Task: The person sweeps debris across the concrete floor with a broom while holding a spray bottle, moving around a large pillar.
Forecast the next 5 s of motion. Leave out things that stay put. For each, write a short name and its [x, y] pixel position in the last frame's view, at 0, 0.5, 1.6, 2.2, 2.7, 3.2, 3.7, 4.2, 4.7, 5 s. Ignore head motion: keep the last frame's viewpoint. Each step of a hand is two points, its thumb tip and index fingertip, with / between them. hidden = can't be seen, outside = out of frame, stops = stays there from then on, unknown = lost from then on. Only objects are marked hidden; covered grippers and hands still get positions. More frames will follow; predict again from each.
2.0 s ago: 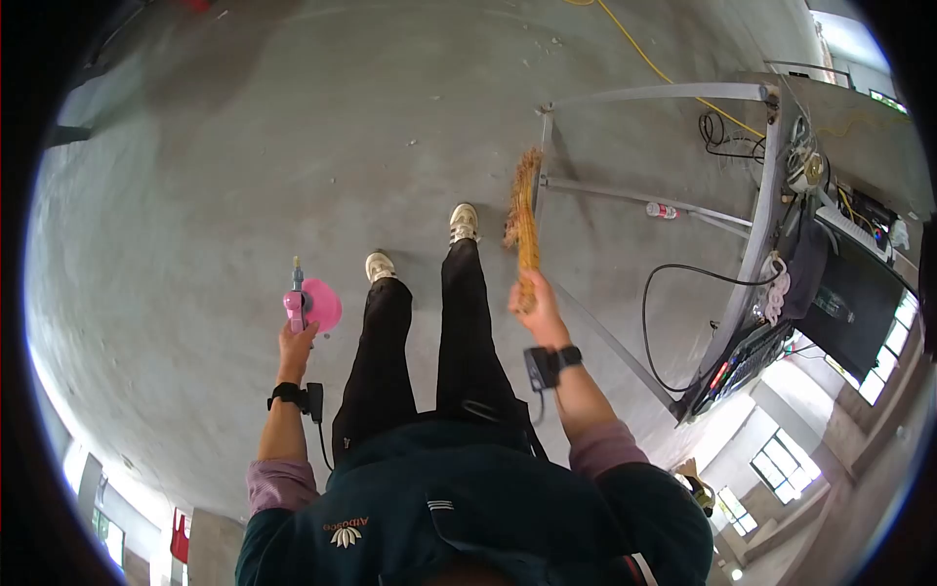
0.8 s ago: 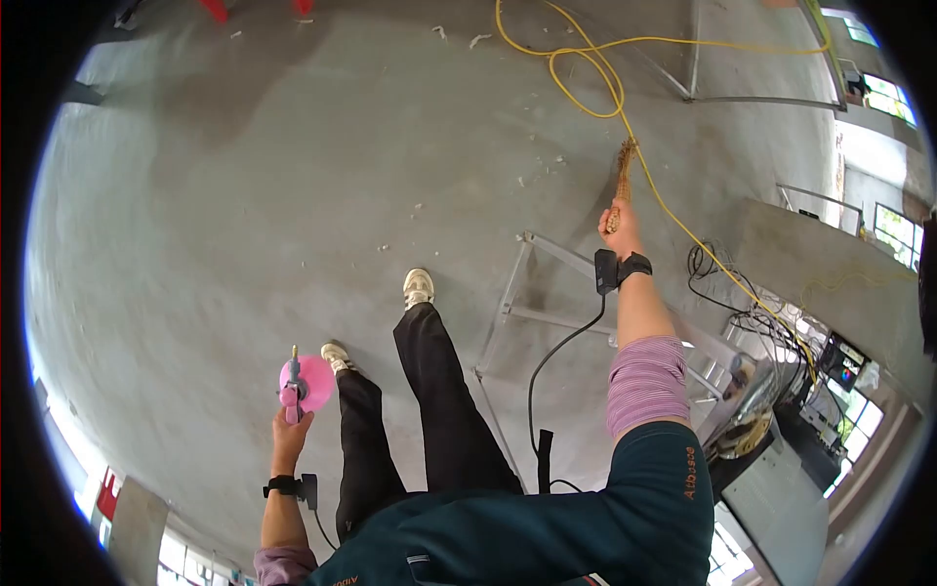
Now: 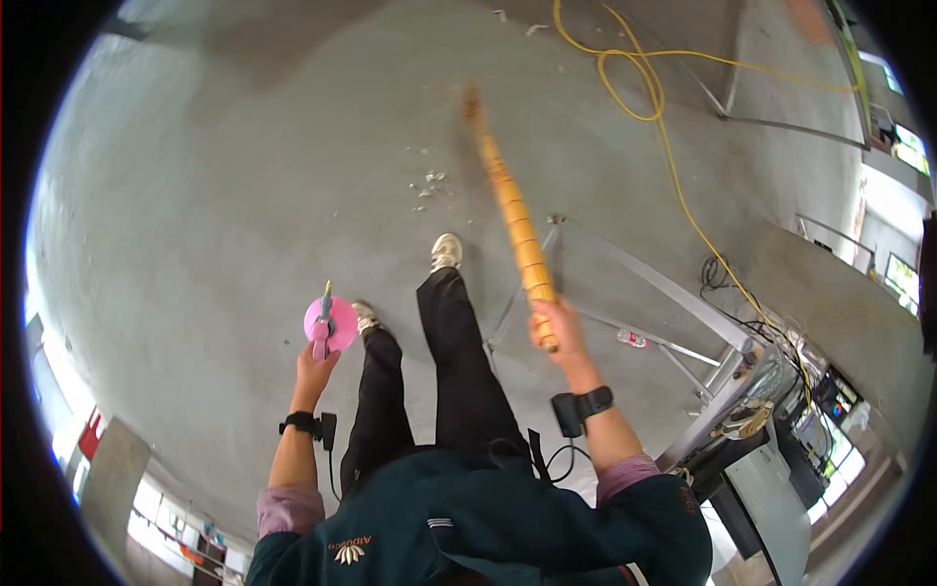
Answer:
straw broom with yellow handle: [511, 208] [388, 255] [282, 304] [541, 80] [414, 19] outside outside outside outside outside
pink pump spray bottle: [329, 324] [290, 375] [264, 411] [261, 350] [296, 251] [268, 192] [294, 119] [385, 44] [338, 85] [321, 114]
left hand: [336, 353]/[329, 350] [299, 396]/[295, 390] [272, 423]/[269, 420] [273, 373]/[268, 373] [298, 285]/[292, 291] [278, 212]/[272, 214] [301, 139]/[295, 142] [392, 57]/[384, 64] [352, 98]/[342, 101] [334, 128]/[325, 134]
right hand: [536, 302]/[538, 302] [382, 321]/[389, 321] [328, 353]/[335, 354] [546, 94]/[548, 102] [402, 61]/[410, 70] [506, 9]/[508, 26] outside outside outside outside

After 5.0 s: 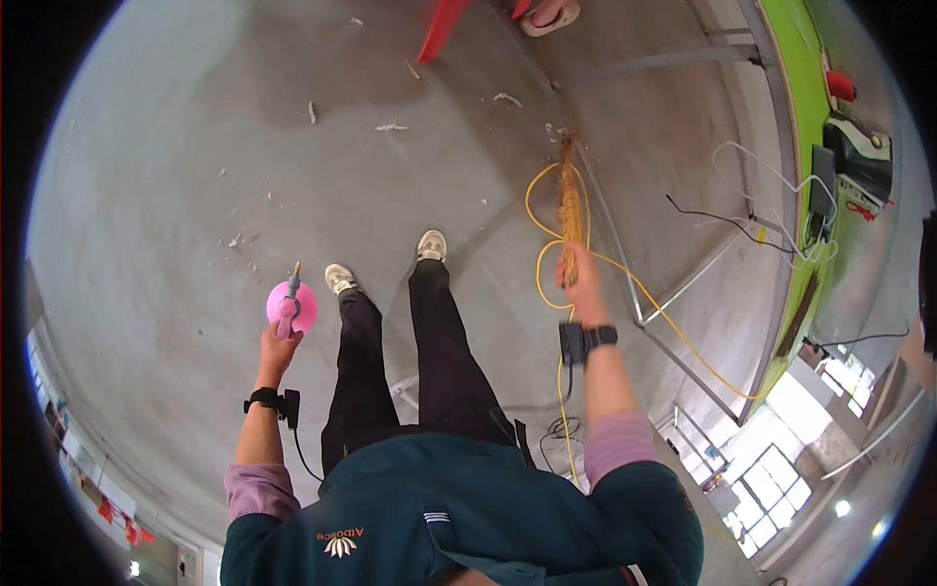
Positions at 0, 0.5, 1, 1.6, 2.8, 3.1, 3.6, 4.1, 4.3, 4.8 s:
straw broom with yellow handle: [570, 208] [516, 171] [322, 165] [436, 239] [274, 15] outside [222, 65] [159, 98] [163, 122] [96, 184]
pink pump spray bottle: [291, 308] [295, 319] [276, 333] [253, 362] [219, 344] [209, 270] [204, 258] [198, 318] [198, 332] [194, 360]
left hand: [298, 333]/[291, 327] [304, 345]/[298, 337] [288, 356]/[281, 347] [265, 382]/[259, 374] [230, 355]/[227, 352] [217, 292]/[216, 295] [212, 271]/[212, 274] [204, 324]/[208, 325] [204, 338]/[209, 339] [196, 360]/[203, 361]
right hand: [572, 242]/[568, 250] [531, 221]/[534, 231] [328, 208]/[336, 211] [462, 299]/[463, 307] [273, 44]/[279, 45] outside [218, 111]/[228, 108] [175, 100]/[182, 99] [171, 132]/[173, 129] [105, 157]/[110, 160]

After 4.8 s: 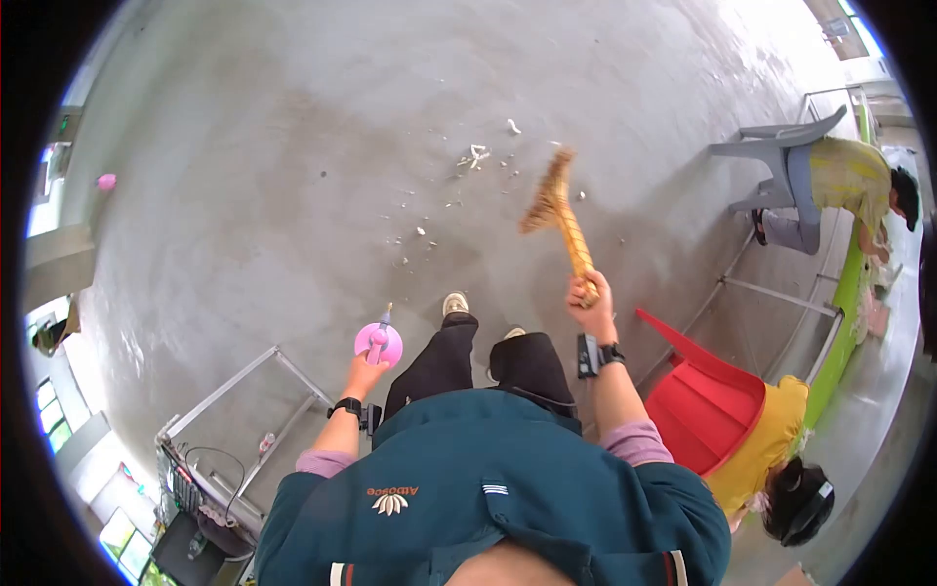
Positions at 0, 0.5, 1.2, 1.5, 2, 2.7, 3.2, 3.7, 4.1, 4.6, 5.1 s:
straw broom with yellow handle: [567, 223] [631, 255] [530, 157] [450, 265] [426, 357] [442, 217] [381, 272] [439, 136] [487, 202] [509, 74] [507, 139]
pink pump spray bottle: [378, 344] [406, 324] [471, 374] [480, 412] [507, 449] [482, 428] [497, 429] [499, 407] [467, 367] [484, 375] [479, 362]
left hand: [388, 363]/[380, 355] [417, 342]/[407, 341] [483, 376]/[472, 379] [496, 417]/[487, 417] [520, 453]/[517, 453] [497, 434]/[495, 436] [510, 437]/[508, 439] [512, 413]/[508, 417] [481, 380]/[476, 384] [496, 387]/[491, 390] [495, 374]/[492, 378]
right hand: [595, 278]/[589, 285] [627, 256]/[632, 260] [568, 210]/[572, 213] [511, 280]/[519, 281] [438, 343]/[444, 343] [476, 233]/[483, 234] [396, 250]/[403, 252] [477, 157]/[484, 161] [515, 176]/[521, 180] [531, 103]/[538, 107] [536, 116]/[541, 119]

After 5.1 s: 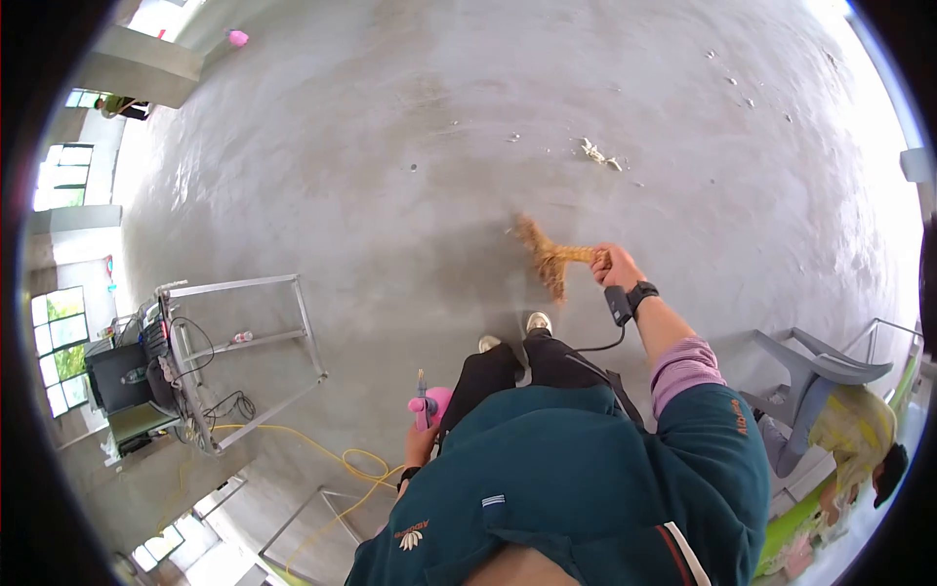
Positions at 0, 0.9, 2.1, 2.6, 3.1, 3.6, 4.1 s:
straw broom with yellow handle: [558, 255] [418, 209] [389, 146] [421, 115] [560, 58] [428, 79] [356, 120]
pink pump spray bottle: [432, 407] [368, 312] [382, 296] [378, 324] [386, 278] [379, 269] [335, 259]
left hand: [437, 424]/[434, 424] [375, 323]/[372, 321] [387, 310]/[384, 312] [384, 333]/[381, 337] [389, 289]/[387, 294] [387, 276]/[386, 286] [341, 260]/[343, 268]
right hand: [595, 249]/[597, 254] [447, 216]/[451, 223] [400, 162]/[405, 166] [459, 102]/[460, 103] [541, 73]/[545, 78] [463, 88]/[467, 94] [382, 123]/[386, 125]

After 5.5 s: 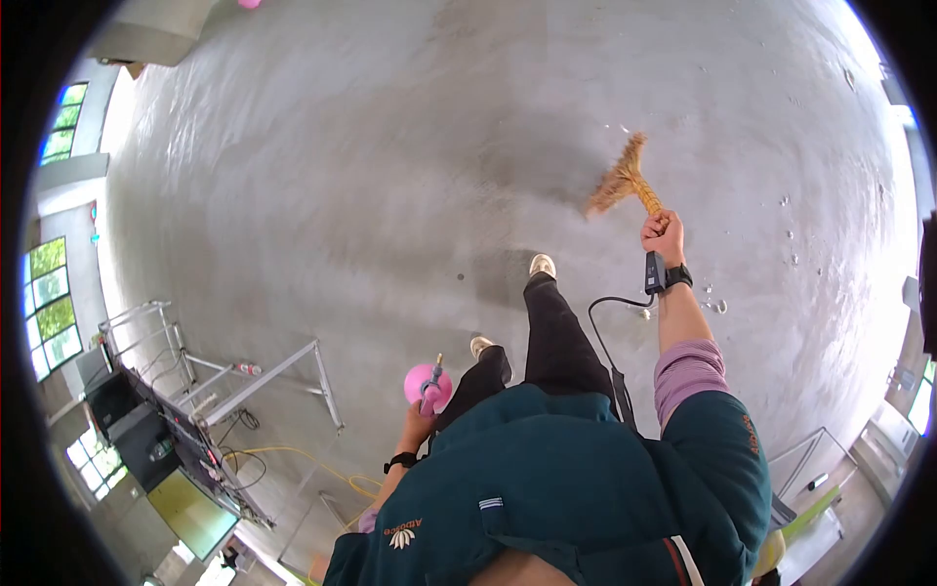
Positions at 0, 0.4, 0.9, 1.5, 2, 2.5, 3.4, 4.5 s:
straw broom with yellow handle: [634, 182] [623, 185] [644, 203] [682, 179] [556, 53] [605, 49] [593, 14] outside
pink pump spray bottle: [427, 387] [447, 346] [458, 296] [456, 242] [446, 171] [453, 168] [492, 110] [486, 23]
left hand: [436, 411]/[430, 405] [450, 371]/[442, 365] [463, 320]/[453, 315] [457, 254]/[449, 253] [448, 174]/[438, 191] [452, 175]/[443, 183] [499, 118]/[489, 126] [488, 23]/[481, 38]
right hand: [659, 211]/[659, 215] [621, 236]/[623, 244] [673, 231]/[676, 239] [663, 213]/[664, 217] [573, 83]/[576, 90] [653, 72]/[655, 75] [636, 37]/[641, 41] outside/[640, 1]

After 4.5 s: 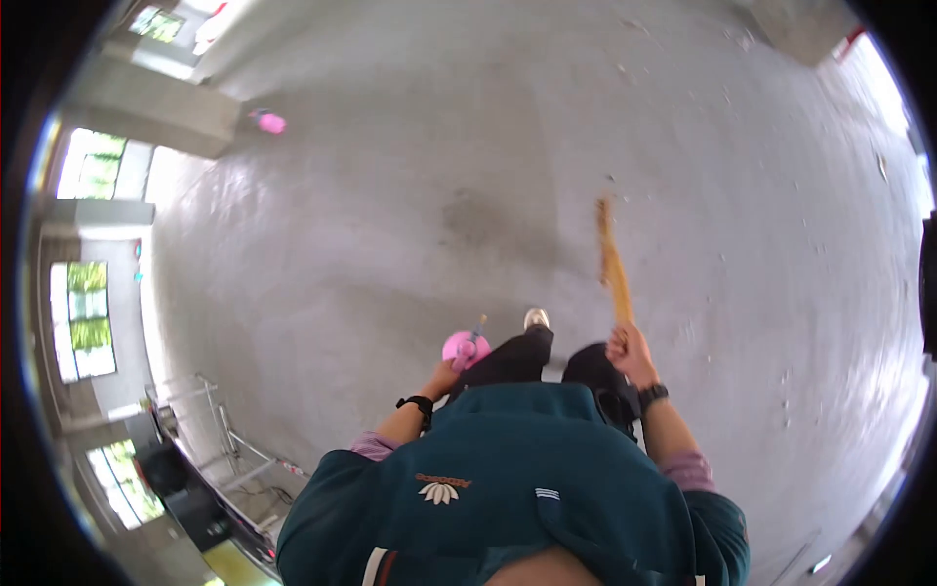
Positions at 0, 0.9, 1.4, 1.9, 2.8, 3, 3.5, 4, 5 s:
straw broom with yellow handle: [615, 272] [703, 236] [637, 192] [703, 198] [665, 166] [663, 172] [656, 165] [659, 174] [695, 155]
pink pump spray bottle: [467, 350] [507, 346] [519, 331] [516, 337] [516, 236] [503, 224] [488, 193] [495, 200] [506, 183]
left hand: [467, 361]/[463, 366] [512, 361]/[501, 363] [518, 344]/[509, 351] [516, 350]/[508, 354] [524, 246]/[517, 256] [501, 229]/[496, 239] [494, 214]/[487, 207] [500, 214]/[494, 215] [505, 195]/[499, 199]
right hand: [619, 324]/[622, 334] [725, 263]/[725, 268] [647, 212]/[651, 219] [736, 229]/[737, 234] [685, 207]/[688, 214] [657, 204]/[665, 209] [672, 205]/[678, 212] [671, 208]/[676, 214] [712, 196]/[713, 200]

